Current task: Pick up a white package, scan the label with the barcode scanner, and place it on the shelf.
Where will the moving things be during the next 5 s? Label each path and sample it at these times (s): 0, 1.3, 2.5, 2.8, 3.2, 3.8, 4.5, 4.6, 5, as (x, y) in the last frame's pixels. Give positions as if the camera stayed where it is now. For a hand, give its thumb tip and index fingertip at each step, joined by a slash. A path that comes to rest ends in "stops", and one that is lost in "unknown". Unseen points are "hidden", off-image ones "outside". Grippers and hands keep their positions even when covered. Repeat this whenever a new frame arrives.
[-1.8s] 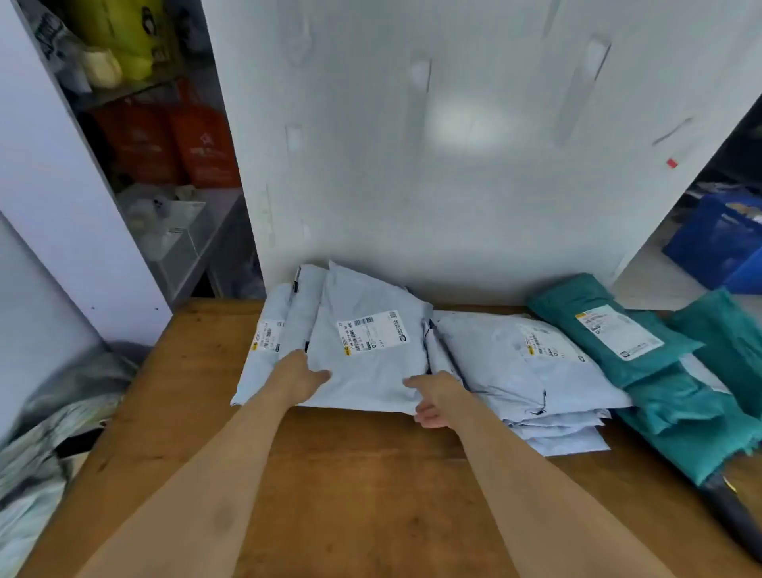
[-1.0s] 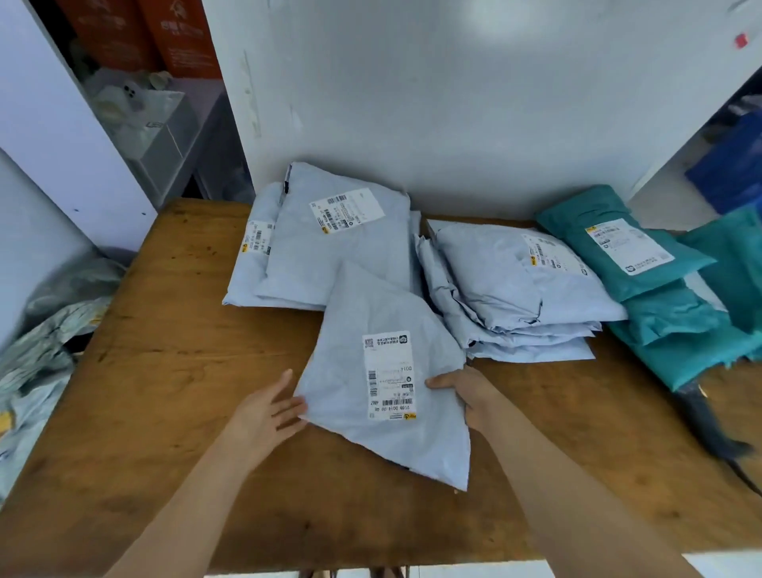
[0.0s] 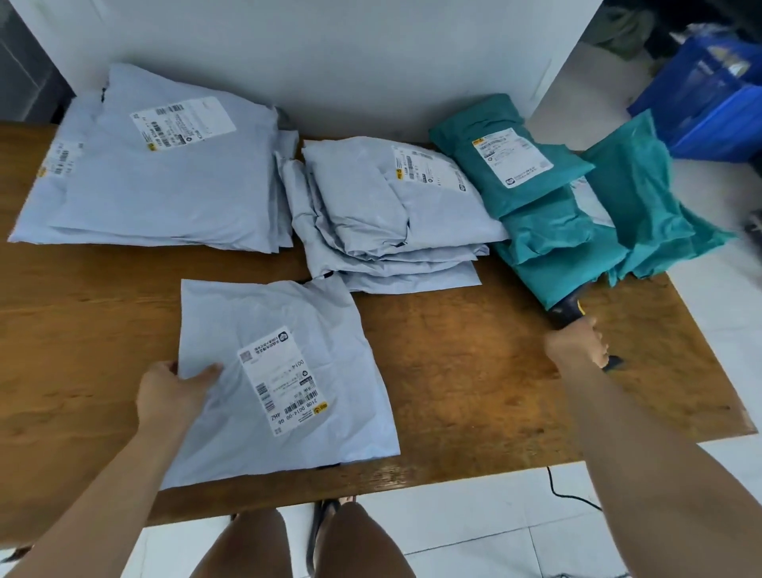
white package with shipping label: (280, 379) (236, 369) (214, 383) (213, 383) (214, 383) (219, 388) (169, 399) (135, 415) (81, 421)
black barcode scanner: (576, 327) (289, 449) (234, 409) (230, 405) (222, 398) (350, 355) (378, 357) stops
left hand: (221, 365)/(204, 374) (157, 367)/(153, 353) (143, 355)/(158, 336) (144, 352)/(159, 334) (142, 353)/(160, 334) (111, 437)/(57, 438) (37, 414)/(69, 379) (2, 397)/(42, 367) (73, 404)/(1, 376)
right hand: (553, 342)/(593, 320) (283, 489)/(275, 476) (259, 438)/(253, 431) (255, 435)/(241, 430) (253, 427)/(237, 423) (341, 389)/(360, 373) (293, 363)/(298, 331) (269, 373)/(273, 350) (180, 423)/(186, 416)

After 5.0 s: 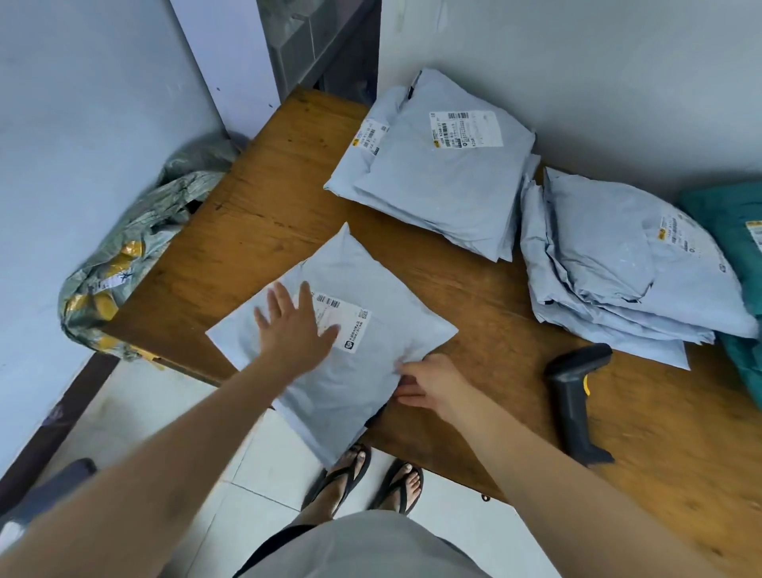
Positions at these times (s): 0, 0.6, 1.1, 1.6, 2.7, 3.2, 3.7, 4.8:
white package with shipping label: (333, 337) (325, 333) (507, 343) outside hidden hidden outside outside
left hand: (333, 323)/(297, 283) (278, 370)/(271, 336) (413, 350)/(437, 297) outside unknown
right hand: (396, 371)/(395, 367) (369, 339)/(399, 322) (530, 405)/(554, 398) outside unknown

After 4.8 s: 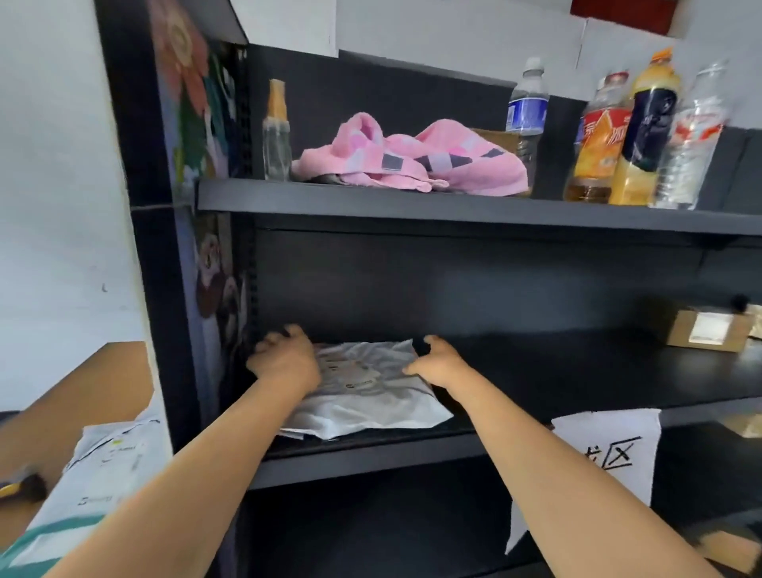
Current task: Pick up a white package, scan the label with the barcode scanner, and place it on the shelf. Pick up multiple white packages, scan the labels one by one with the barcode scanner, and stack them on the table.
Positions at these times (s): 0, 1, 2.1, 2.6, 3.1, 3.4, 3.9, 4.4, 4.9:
white package with shipping label: (361, 387) outside hidden hidden hidden hidden hidden hidden hidden
black barcode scanner: (21, 489) (21, 489) (21, 489) (21, 489) (21, 489) (21, 489) (21, 489) (22, 493) (60, 436)
right hand: (401, 369)/(425, 337) outside unknown

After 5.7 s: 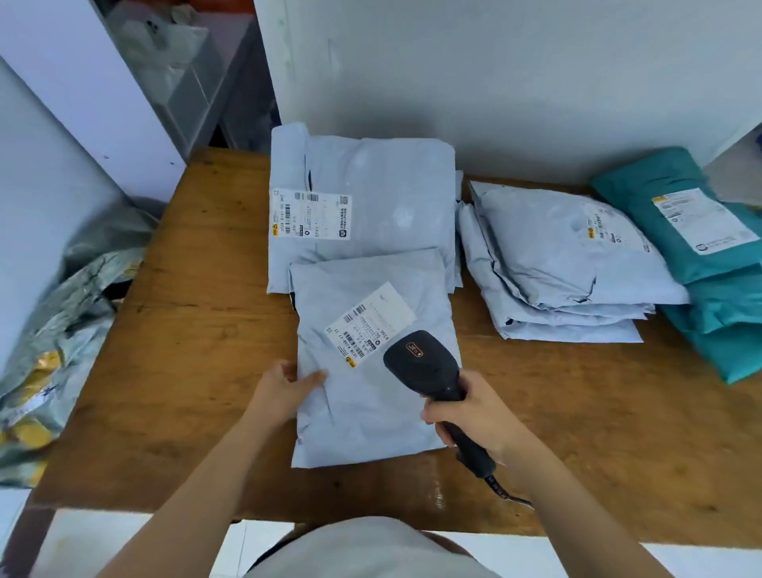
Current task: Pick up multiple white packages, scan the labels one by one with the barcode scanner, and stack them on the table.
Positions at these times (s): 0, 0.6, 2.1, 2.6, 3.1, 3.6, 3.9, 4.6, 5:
black barcode scanner: (441, 391) (422, 391) (410, 380) (398, 374) (448, 346) (421, 376) (400, 383) (404, 387) (407, 387)
white package with shipping label: (373, 355) (369, 356) (161, 397) (175, 397) (153, 386) stops
white package with shipping label: (363, 203) (363, 203) (363, 203) (363, 203) (359, 211) (369, 383) (375, 390) (379, 395) (380, 395)
left hand: (329, 369)/(305, 373) (328, 372)/(299, 357) (246, 371)/(206, 326) (250, 385)/(191, 340) (310, 257)/(293, 262) (301, 375)/(306, 353) (303, 368)/(305, 337) stops
right hand: (422, 417)/(432, 408) (408, 416)/(416, 413) (391, 399)/(402, 402) (379, 395)/(387, 394) (425, 362)/(439, 365) (404, 402)/(406, 388) (383, 409)/(392, 407) (388, 412)/(395, 412) (392, 412)/(397, 413)

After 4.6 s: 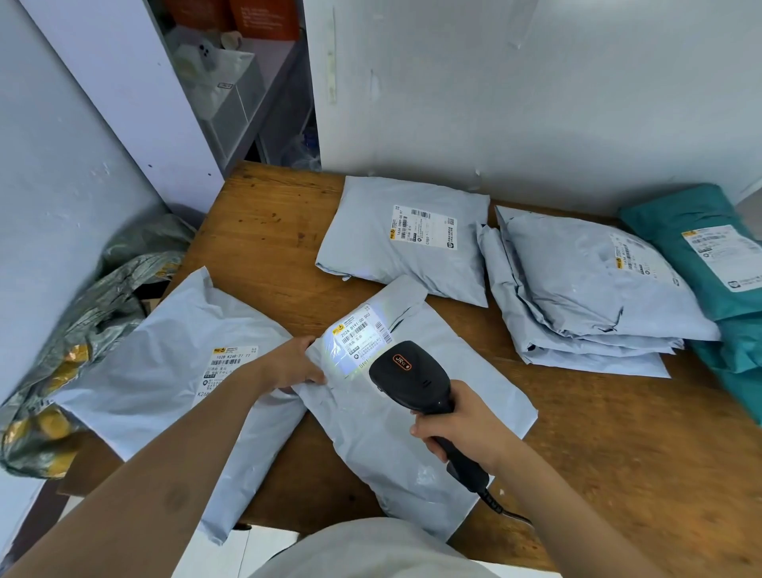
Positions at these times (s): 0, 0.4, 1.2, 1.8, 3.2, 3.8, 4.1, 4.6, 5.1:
black barcode scanner: (429, 403) (431, 403) (422, 404) (414, 408) (516, 371) (482, 378) (465, 388) (457, 372) (459, 377)
white package with shipping label: (407, 408) (409, 408) (152, 414) (184, 448) (231, 342) stops
white package with shipping label: (407, 235) (407, 235) (407, 235) (407, 235) (413, 232) (385, 344) stops
left hand: (329, 379)/(329, 349) (330, 375)/(328, 347) (132, 282)/(145, 260) (128, 392)/(99, 414) (373, 264)/(360, 268) (317, 337)/(323, 317) (344, 291)/(318, 283) (343, 286)/(328, 268) (352, 308)/(340, 300)
right hand: (412, 427)/(418, 427) (415, 427)/(419, 429) (401, 424)/(408, 421) (397, 432)/(397, 414) (487, 381)/(503, 378) (454, 394)/(468, 392) (445, 409)/(450, 403) (437, 395)/(444, 395) (437, 398)/(442, 401)

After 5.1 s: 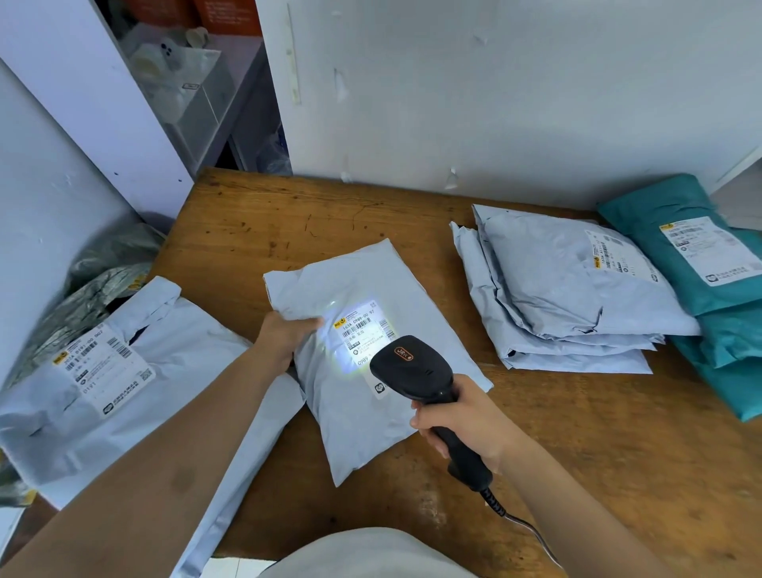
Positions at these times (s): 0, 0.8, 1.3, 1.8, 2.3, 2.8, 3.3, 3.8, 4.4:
black barcode scanner: (433, 396) (464, 399) (429, 423) (488, 401) (705, 450) outside (662, 500) (617, 522) (620, 531)
white package with shipping label: (369, 352) (326, 308) (155, 386) (121, 373) stops
white package with shipping label: (577, 272) (577, 272) (577, 272) (577, 272) (579, 277) (592, 297) (474, 449) (478, 444) (483, 448)
left hand: (326, 322)/(314, 312) (272, 266)/(275, 249) (69, 415)/(44, 447) (284, 291)/(269, 258) (573, 286)/(533, 295) (582, 322)/(569, 300) (413, 412)/(359, 400) (430, 417)/(393, 424) (447, 422)/(426, 428)
right hand: (411, 420)/(417, 422) (436, 432)/(433, 425) (402, 455)/(415, 454) (456, 425)/(469, 430) (660, 456)/(662, 462) outside/(760, 492) (645, 532)/(621, 508) (588, 547)/(602, 550) (587, 556)/(598, 560)

